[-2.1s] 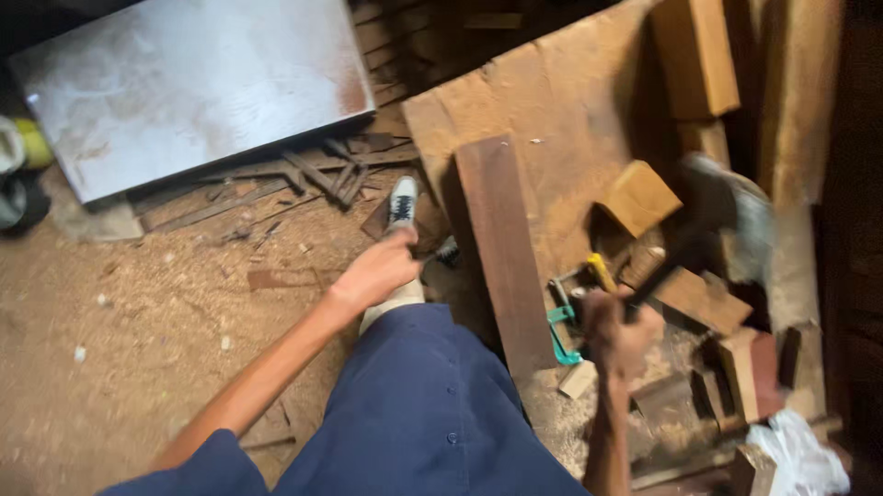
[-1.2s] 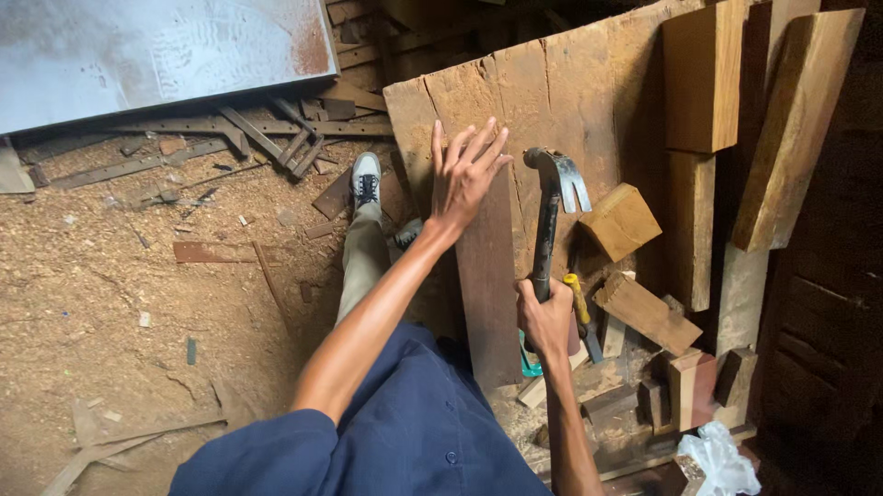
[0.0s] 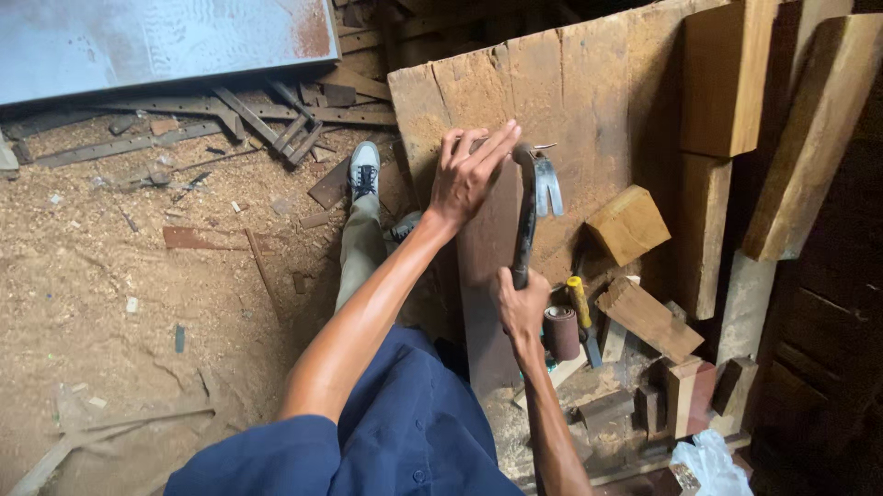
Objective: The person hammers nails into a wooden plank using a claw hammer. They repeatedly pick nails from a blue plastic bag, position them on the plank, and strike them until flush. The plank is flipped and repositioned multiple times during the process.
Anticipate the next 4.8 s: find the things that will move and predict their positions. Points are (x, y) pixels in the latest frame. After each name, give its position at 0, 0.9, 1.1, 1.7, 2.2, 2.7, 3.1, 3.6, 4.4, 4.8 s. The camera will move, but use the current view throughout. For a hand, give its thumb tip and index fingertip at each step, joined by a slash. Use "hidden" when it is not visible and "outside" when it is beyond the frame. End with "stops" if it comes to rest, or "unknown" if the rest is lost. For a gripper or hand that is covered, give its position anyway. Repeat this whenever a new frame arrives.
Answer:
claw hammer with black handle: (528, 214) (583, 173) (572, 184) stops
long dark brown wooden plank: (487, 267) (485, 265) (485, 265) (482, 265) (484, 264) (487, 273) (488, 273) (488, 267) (482, 274) (395, 236)
left hand: (503, 156)/(515, 135) (435, 209)/(432, 203) (440, 220)/(441, 206) (457, 218)/(444, 200) (462, 209)/(442, 194) (523, 193)/(489, 124) (506, 190)/(479, 123) (496, 187)/(473, 137) (441, 187)/(436, 205) (375, 175)/(378, 194)
right hand: (505, 270)/(507, 292) (552, 224)/(590, 220) (453, 272)/(533, 237) (451, 275)/(519, 236) (453, 278)/(521, 239) (473, 275)/(530, 244) (503, 198)/(517, 184) (505, 158)/(507, 149) (518, 265)/(530, 258) (569, 303)/(570, 293)

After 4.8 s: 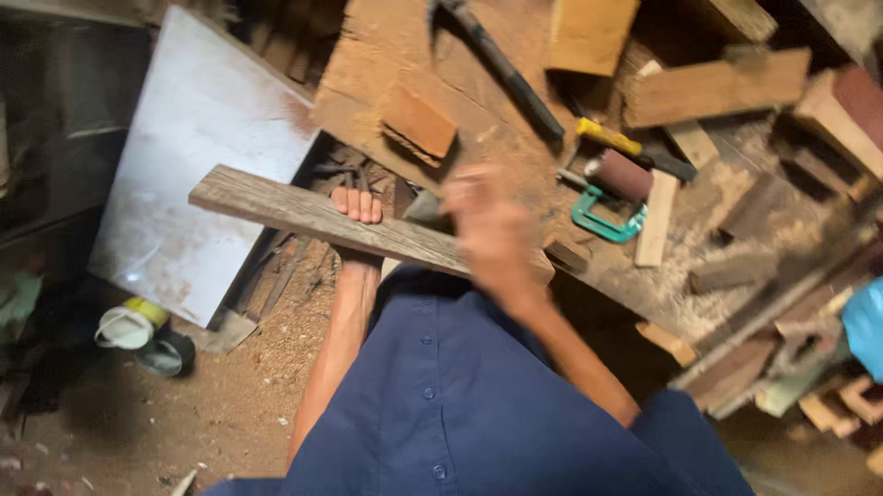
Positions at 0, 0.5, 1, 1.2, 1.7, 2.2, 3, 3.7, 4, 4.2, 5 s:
long dark brown wooden plank: (370, 230) (348, 246) (407, 258) (423, 265) (441, 245) (498, 200) (493, 195) (466, 197) stops
small narrow brown wood block: (567, 255) (567, 255) (579, 248) (624, 258) (704, 246) stops
left hand: (331, 202)/(345, 211) (297, 215)/(311, 231) (357, 213)/(361, 234) (375, 216)/(374, 238) (383, 218)/(402, 203) (432, 173)/(460, 195) (422, 168)/(450, 194) (452, 174)/(399, 121) (452, 181)/(402, 124) (452, 180)/(402, 123) (445, 169)/(406, 124)
right hand: (462, 190)/(461, 180) (602, 244)/(596, 249) (572, 264)/(593, 255) (621, 259)/(643, 263) (600, 280)/(618, 262) (539, 224)/(563, 228) (526, 211)/(561, 217) (456, 152)/(454, 144) (418, 122)/(418, 108) (410, 117)/(410, 105) (406, 111)/(405, 101)

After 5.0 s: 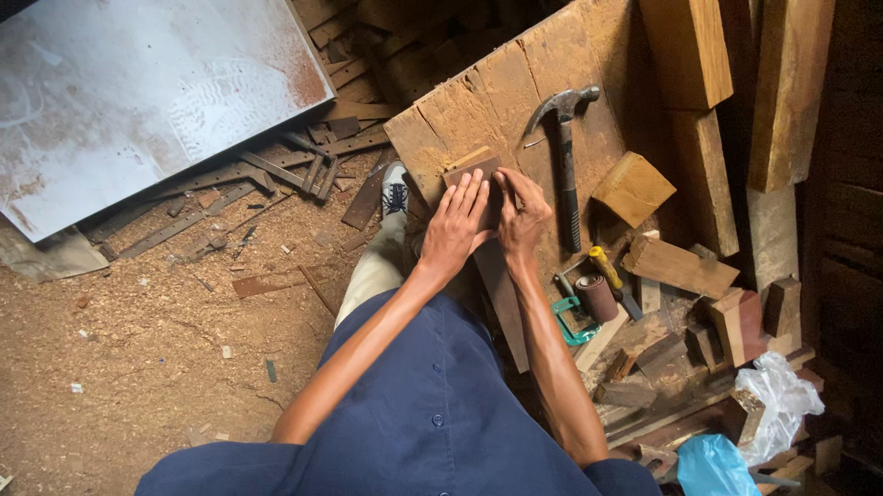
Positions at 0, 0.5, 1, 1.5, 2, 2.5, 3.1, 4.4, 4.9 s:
claw hammer with black handle: (567, 161) (567, 161) (566, 161) (553, 216) (528, 222) (528, 221) (550, 225) (534, 221) (546, 224)
left hand: (491, 232)/(484, 182) (492, 179)/(490, 171) (491, 180)/(489, 175) (491, 179)/(491, 175) (490, 174)/(489, 167) (483, 177)/(490, 167) (491, 178)/(492, 170) (494, 170)/(495, 143) (495, 168)/(497, 143)
right hand: (501, 178)/(503, 169) (496, 182)/(499, 157) (561, 205)/(587, 196) (541, 256)/(545, 272) (524, 264)/(527, 273) (523, 263)/(530, 275) (531, 270)/(535, 289) (525, 272)/(535, 290) (533, 276)/(541, 294)

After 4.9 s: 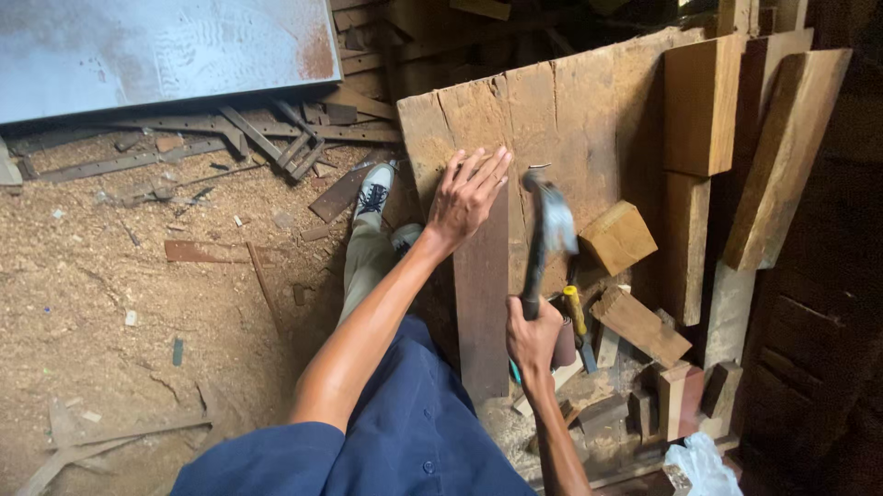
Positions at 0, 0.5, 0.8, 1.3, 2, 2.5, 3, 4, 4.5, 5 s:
claw hammer with black handle: (539, 245) (536, 246) (548, 253) (564, 229) (548, 215) (548, 215) (556, 214) (521, 240) (528, 241) (522, 234)
left hand: (499, 178)/(509, 153) (500, 181)/(511, 154) (501, 183)/(509, 156) (508, 201)/(479, 143) (489, 198)/(475, 149) (499, 194)/(492, 150) (500, 172)/(510, 159) stops
right hand: (513, 296)/(516, 317) (511, 293)/(515, 314) (516, 296)/(519, 315) (548, 270)/(552, 274) (455, 280)/(518, 241) (521, 248)/(562, 238) (547, 247)/(565, 248) (501, 284)/(501, 301) (504, 284)/(499, 293) (505, 281)/(503, 299)

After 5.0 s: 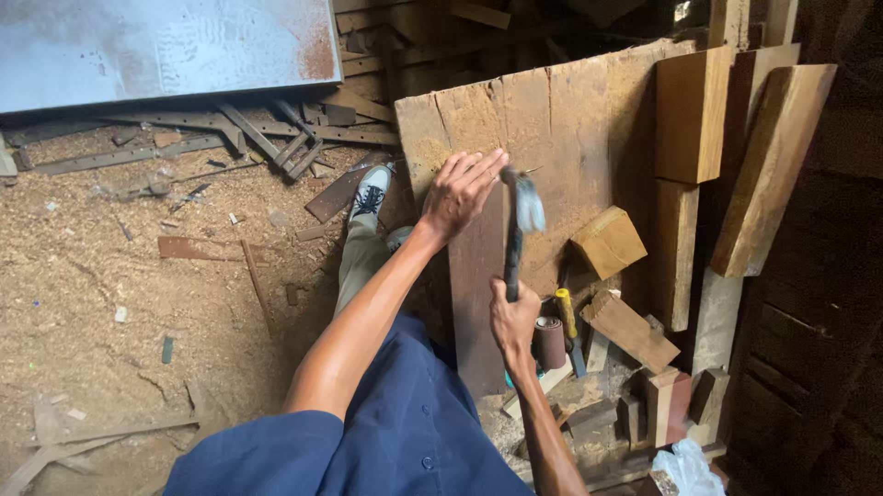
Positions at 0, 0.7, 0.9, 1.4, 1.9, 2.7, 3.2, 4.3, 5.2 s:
claw hammer with black handle: (515, 237) (524, 248) (517, 247) (522, 236) (526, 241) (546, 264) (543, 243) (520, 245) (587, 260)
long dark brown wooden plank: (477, 280) (478, 284) (479, 284) (480, 279) (478, 285) (480, 298) (479, 288) stops
left hand: (495, 176)/(505, 159) (496, 178)/(505, 158) (496, 180)/(506, 161) (508, 216)/(470, 149) (507, 232)/(471, 152) (509, 234)/(470, 163) (508, 233)/(470, 164) stops
right hand: (497, 282)/(495, 300) (504, 289)/(500, 304) (500, 286)/(498, 303) (501, 279)/(499, 301) (509, 285)/(506, 305) (525, 297)/(520, 319) (521, 288)/(516, 304) (503, 281)/(506, 308) (546, 307)/(544, 334)

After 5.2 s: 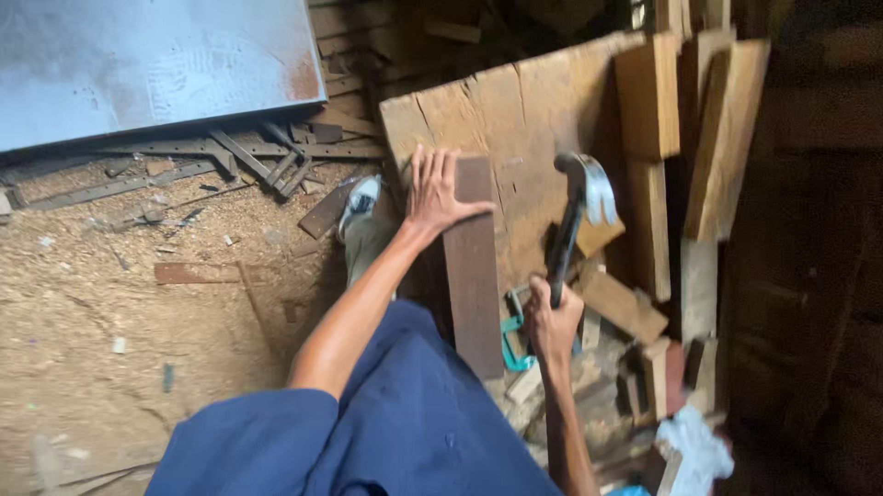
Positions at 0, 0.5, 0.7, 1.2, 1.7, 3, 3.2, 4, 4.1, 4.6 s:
claw hammer with black handle: (568, 231) (524, 319) (531, 284) (532, 248) stops
long dark brown wooden plank: (472, 269) (477, 277) (474, 271) (465, 276) (458, 279) (464, 277) (476, 287) (477, 299) stops
left hand: (494, 211)/(456, 153) (464, 192)/(486, 148) (436, 178)/(489, 148) (439, 163)/(497, 165) (438, 159)/(484, 166) (425, 191)/(493, 173) (447, 237)/(524, 205) outside/(571, 493) outside outside
right hand: (536, 277)/(537, 302) (520, 334)/(517, 353) (531, 317)/(533, 326) (531, 286)/(557, 293) (470, 374)/(466, 384) (473, 375)/(473, 379) (475, 377)/(475, 387) outside outside outside

